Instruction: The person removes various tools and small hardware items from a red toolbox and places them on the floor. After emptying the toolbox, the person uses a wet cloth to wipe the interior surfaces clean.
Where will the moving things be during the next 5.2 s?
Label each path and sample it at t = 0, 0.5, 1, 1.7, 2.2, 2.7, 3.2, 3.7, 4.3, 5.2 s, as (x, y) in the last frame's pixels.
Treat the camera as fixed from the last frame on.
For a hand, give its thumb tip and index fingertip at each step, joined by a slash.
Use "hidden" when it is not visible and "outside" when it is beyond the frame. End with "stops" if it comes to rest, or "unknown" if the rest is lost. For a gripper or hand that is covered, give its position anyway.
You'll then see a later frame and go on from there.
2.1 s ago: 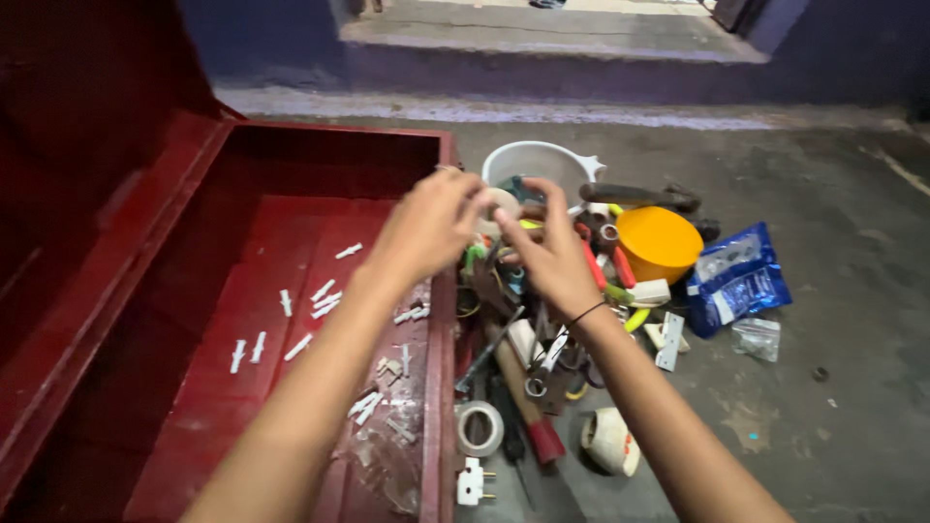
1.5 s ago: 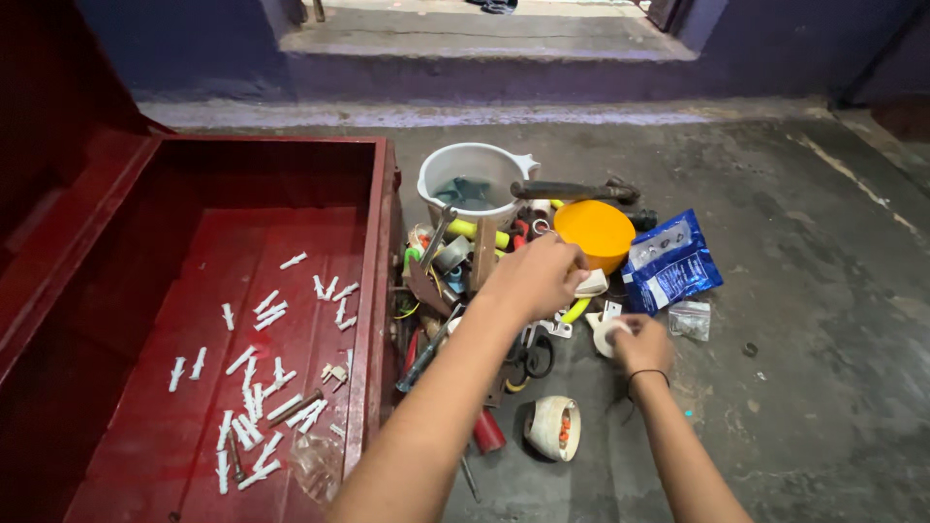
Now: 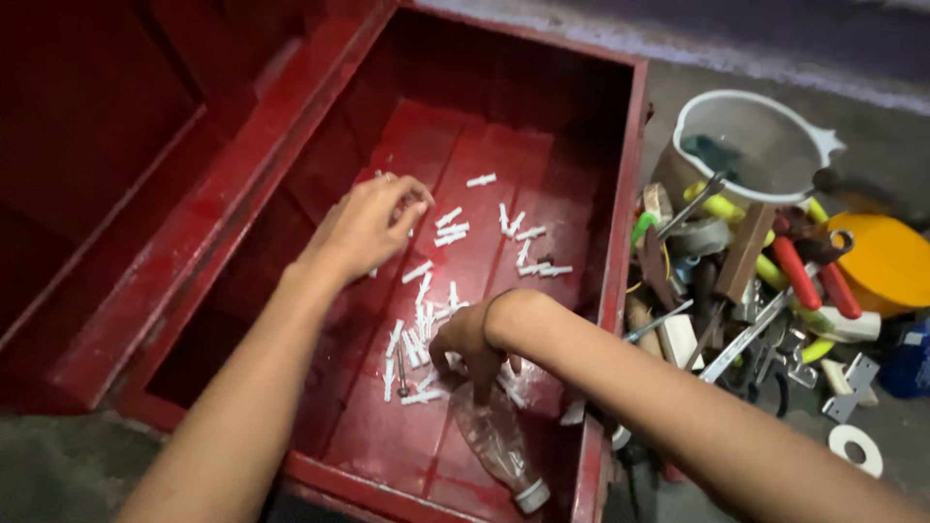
clear plastic bottle: (496, 439) (502, 446) (482, 287) (783, 244) (861, 359) (848, 416) stops
large handful of white wall plugs: (417, 346) (417, 346) (417, 346) (417, 346) (417, 346) (417, 346) (417, 346) (411, 358) (408, 336) (447, 280)
left hand: (422, 206)/(422, 199) (430, 212)/(429, 204) (450, 197)/(449, 188) (715, 199)/(713, 187) (778, 249)/(780, 236) (669, 207)/(677, 185) (402, 295)/(403, 264) (389, 411)/(400, 294) (411, 378)/(406, 301) (441, 284)/(439, 243)
right hand: (487, 410)/(453, 380) (491, 411)/(466, 399) (489, 248)/(479, 206) (853, 195)/(827, 177) (873, 286)/(847, 271) (687, 205)/(695, 180) (475, 343)/(470, 314) (446, 347)/(432, 284) (430, 368)/(420, 291) (455, 232)/(420, 241)

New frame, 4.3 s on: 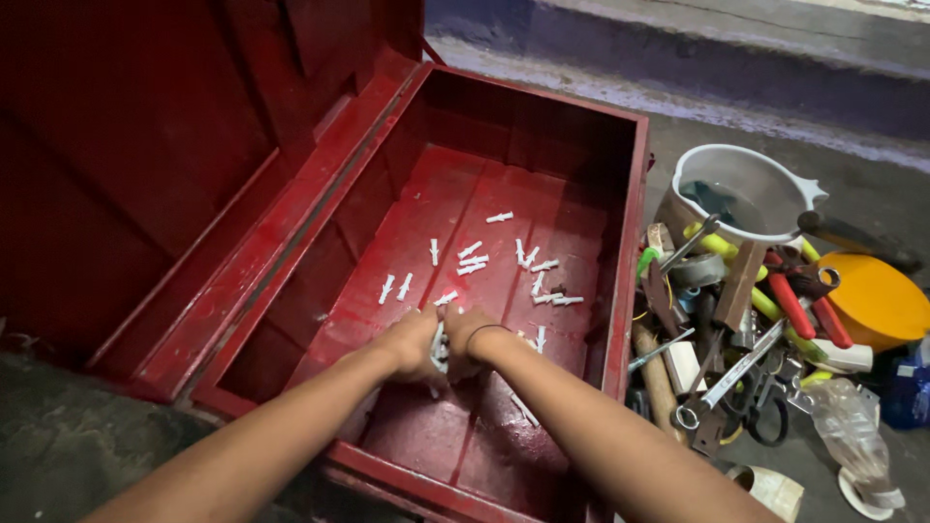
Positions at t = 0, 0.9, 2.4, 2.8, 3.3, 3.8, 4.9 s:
large handful of white wall plugs: (440, 350) (480, 297) (923, 367) (901, 454) (869, 464) (919, 456) (919, 456)
left hand: (442, 390)/(437, 319) (479, 298)/(476, 263) outside/(918, 293) outside outside (904, 244)/(884, 224) (401, 348)/(384, 266)
right hand: (458, 383)/(449, 311) (484, 257)/(452, 264) outside outside outside/(915, 407) (877, 269)/(879, 276) (472, 287)/(500, 242)

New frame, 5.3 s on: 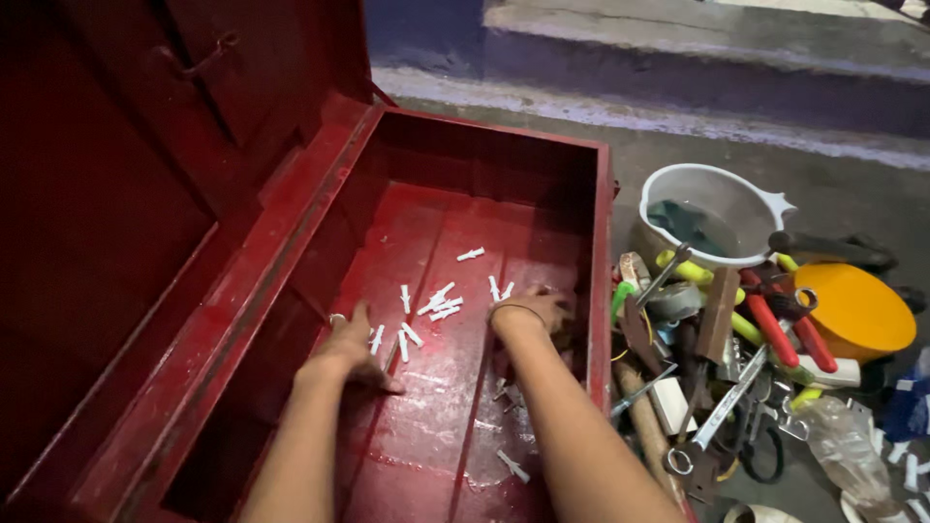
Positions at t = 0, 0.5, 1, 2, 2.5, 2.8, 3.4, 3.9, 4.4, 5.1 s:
medium handful of white wall plugs: (434, 308) (432, 311) (412, 330) (452, 316) (481, 314) (617, 265) (909, 388) outside hidden hidden
left hand: (399, 393)/(361, 299) (418, 383)/(396, 285) (415, 388)/(395, 290) (449, 330)/(456, 297) (463, 268)/(463, 247) (622, 244)/(628, 225) outside outside outside (609, 248)/(609, 233)
right hand: (497, 302)/(543, 280) (464, 271)/(487, 247) (409, 298)/(416, 282) (455, 286)/(434, 295) (477, 280)/(465, 282) (599, 229)/(583, 231) outside/(929, 359) outside outside/(913, 353) (690, 223)/(730, 217)

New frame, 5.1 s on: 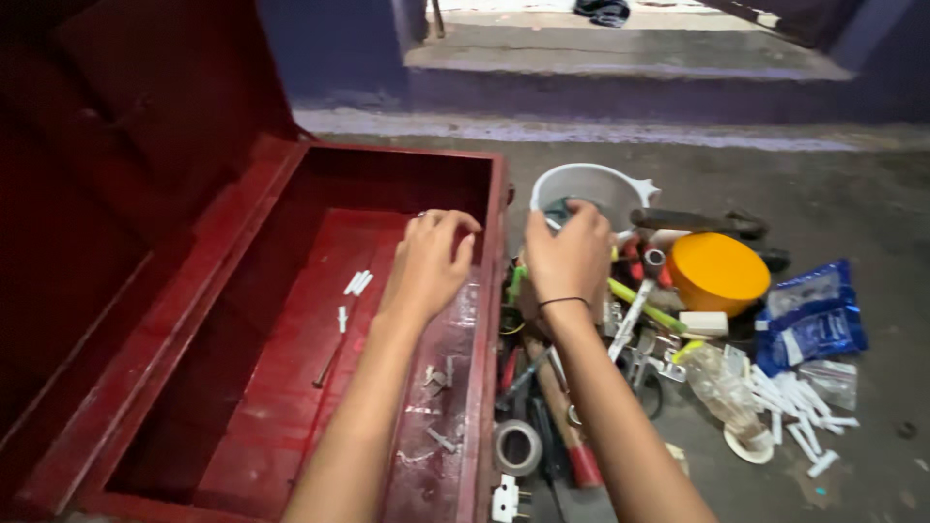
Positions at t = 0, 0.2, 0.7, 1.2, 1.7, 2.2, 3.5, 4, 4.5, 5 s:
small bunch of white wall plugs: (357, 283) (357, 283) (357, 283) (350, 285) (336, 310) (333, 338) (332, 335) (330, 289) (341, 278) (489, 238)
left hand: (471, 241)/(472, 230) (400, 265)/(399, 250) (341, 376)/(298, 332) (334, 373)/(317, 362) (333, 374)/(316, 362) (326, 362)/(324, 356) (331, 344)/(323, 334) (346, 336)/(340, 341) (313, 278)/(335, 286) (463, 220)/(480, 236)
right hand: (540, 214)/(574, 206) (441, 219)/(460, 202) (367, 335)/(366, 302) (346, 292)/(362, 259) (333, 322)/(340, 302) (352, 363)/(339, 332) (343, 324)/(341, 320) (340, 285)/(336, 282) (347, 258)/(339, 257) (509, 219)/(490, 218)

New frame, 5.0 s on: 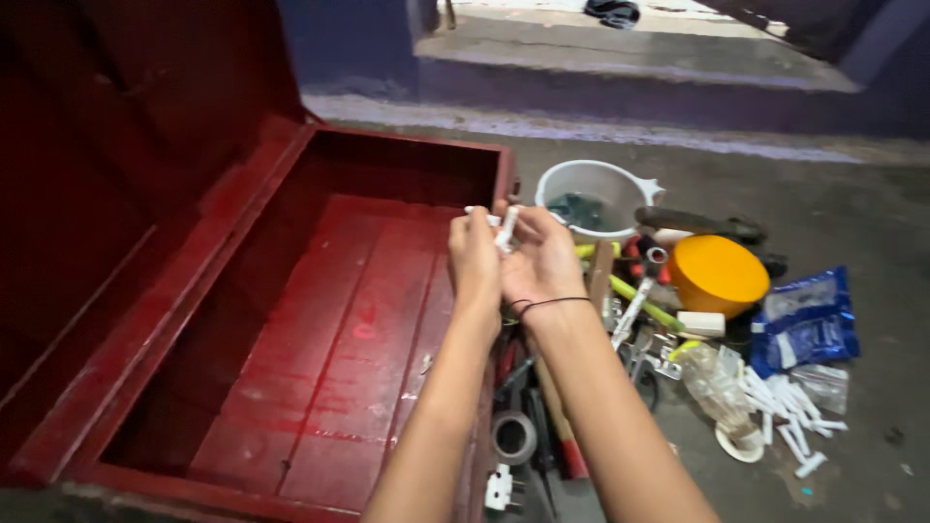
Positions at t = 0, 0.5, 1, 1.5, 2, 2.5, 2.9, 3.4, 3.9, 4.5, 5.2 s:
small bunch of white wall plugs: (503, 228) (703, 314) (761, 382) hidden hidden hidden hidden hidden hidden hidden hidden
few white wall plugs and plastic bits: (426, 366) (426, 366) (426, 366) (426, 366) (426, 366) (426, 366) (426, 366) (406, 334) (416, 376) (427, 327) (387, 177)
left hand: (476, 210)/(491, 227) (711, 321)/(694, 303) (754, 368)/(730, 338) (717, 321)/(704, 302) (539, 249)/(544, 232) (410, 345)/(409, 294) (392, 447)/(419, 329) (424, 444)/(453, 354) (440, 406)/(449, 372) (447, 350)/(432, 350) (397, 179)/(403, 203)
right hand: (522, 210)/(503, 208) (705, 304)/(685, 295) (773, 364)/(745, 363) (755, 316)/(791, 312) (551, 246)/(559, 223) (460, 287)/(458, 261) (466, 284)/(460, 259) (465, 278)/(459, 262) (457, 274)/(455, 274) (463, 277)/(460, 276) (456, 286)/(466, 266)

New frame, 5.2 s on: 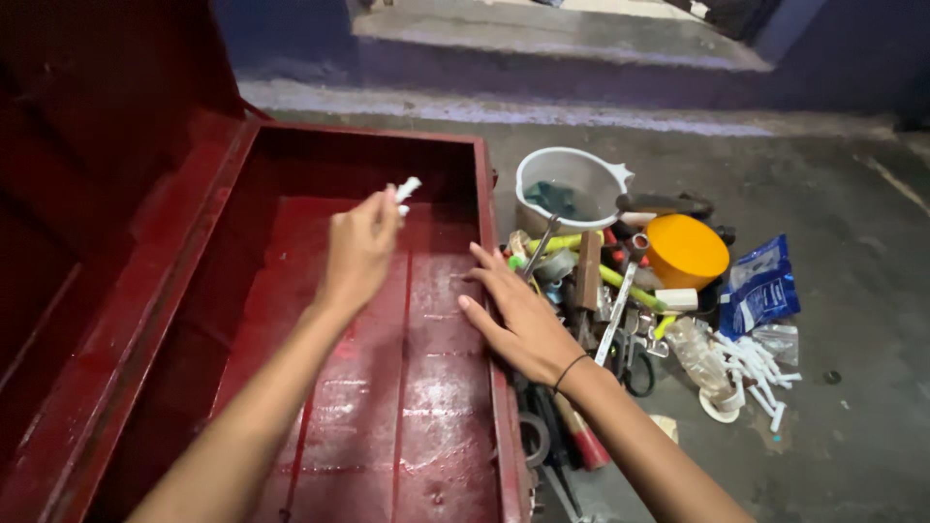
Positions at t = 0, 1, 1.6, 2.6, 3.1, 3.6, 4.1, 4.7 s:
few white wall plugs and plastic bits: (404, 195) (771, 276) (767, 356) hidden hidden hidden hidden hidden
white plastic mug with cloth inside: (570, 189) (570, 189) (570, 189) (570, 189) (578, 196) (574, 190) (574, 154) (670, 164)
left hand: (392, 188)/(394, 213) (766, 292)/(752, 281) (787, 345)/(776, 310) (562, 231)/(564, 203) (546, 229)/(532, 190) (560, 212)/(543, 172) (559, 191)/(521, 154) (570, 128)/(549, 130)
right hand: (467, 305)/(470, 281) (769, 278)/(738, 265) (778, 331)/(767, 334) (608, 229)/(612, 205) (576, 245)/(569, 229) (584, 230)/(575, 211) (591, 195)/(584, 178) (712, 216)/(697, 195)

